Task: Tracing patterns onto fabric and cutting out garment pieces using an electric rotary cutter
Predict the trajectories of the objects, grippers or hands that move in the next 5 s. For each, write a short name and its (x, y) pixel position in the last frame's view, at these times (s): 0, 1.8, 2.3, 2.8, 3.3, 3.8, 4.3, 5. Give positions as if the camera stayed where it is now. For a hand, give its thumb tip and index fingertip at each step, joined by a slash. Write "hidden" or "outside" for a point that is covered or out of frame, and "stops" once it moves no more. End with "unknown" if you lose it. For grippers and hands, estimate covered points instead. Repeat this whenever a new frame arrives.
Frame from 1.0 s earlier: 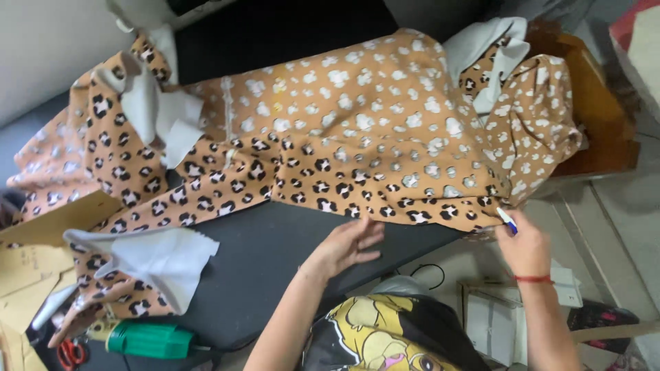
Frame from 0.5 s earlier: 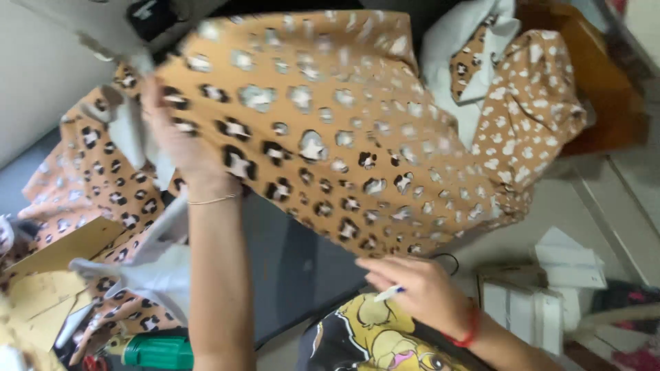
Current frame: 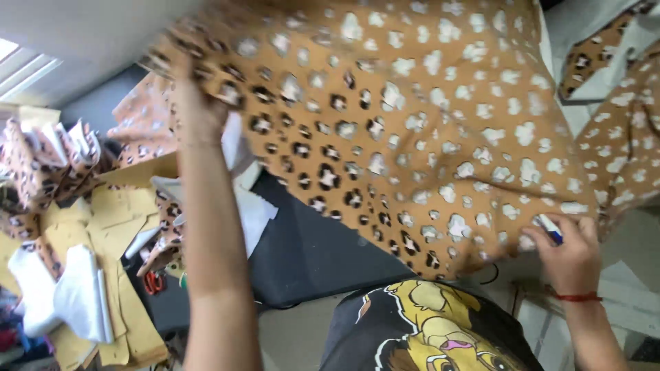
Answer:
large tan leopard-print fabric: (392, 134) (412, 101) (425, 106) outside (329, 114) (331, 131) (339, 141) (377, 166)
blue and white pen: (551, 230) hidden hidden outside (448, 240) (514, 152) (607, 169) (611, 178)
left hand: (182, 46)/(196, 46) (131, 79)/(144, 47) (366, 177)/(368, 179) outside (220, 151)/(227, 158) (291, 254)/(286, 249) (270, 268)/(264, 280) (263, 293)/(239, 274)

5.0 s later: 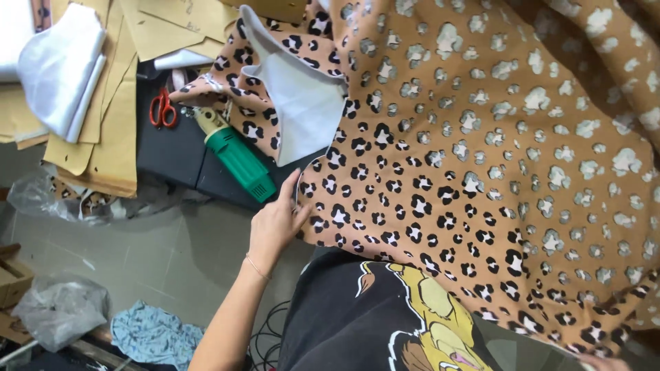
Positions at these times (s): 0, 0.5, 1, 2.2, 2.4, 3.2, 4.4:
large tan leopard-print fabric: (485, 165) (489, 132) (478, 119) (332, 20) stops
blue and white pen: (651, 308) (648, 313) hidden (390, 180) (399, 186) (427, 190) (406, 187)
brown card sleeve pattern: (270, 8) (270, 8) (270, 8) outside outside (373, 169) (364, 165)
left hand: (310, 208)/(298, 174) (337, 122)/(348, 127) (387, 156)/(392, 156) outside outside (316, 152)/(325, 142) (373, 190)/(372, 159)
right hand: (574, 349)/(569, 341) (628, 289)/(646, 296) (606, 249)/(623, 235) (383, 174)/(384, 156) (388, 179)/(398, 153) (390, 188)/(412, 191) (382, 193)/(389, 194)

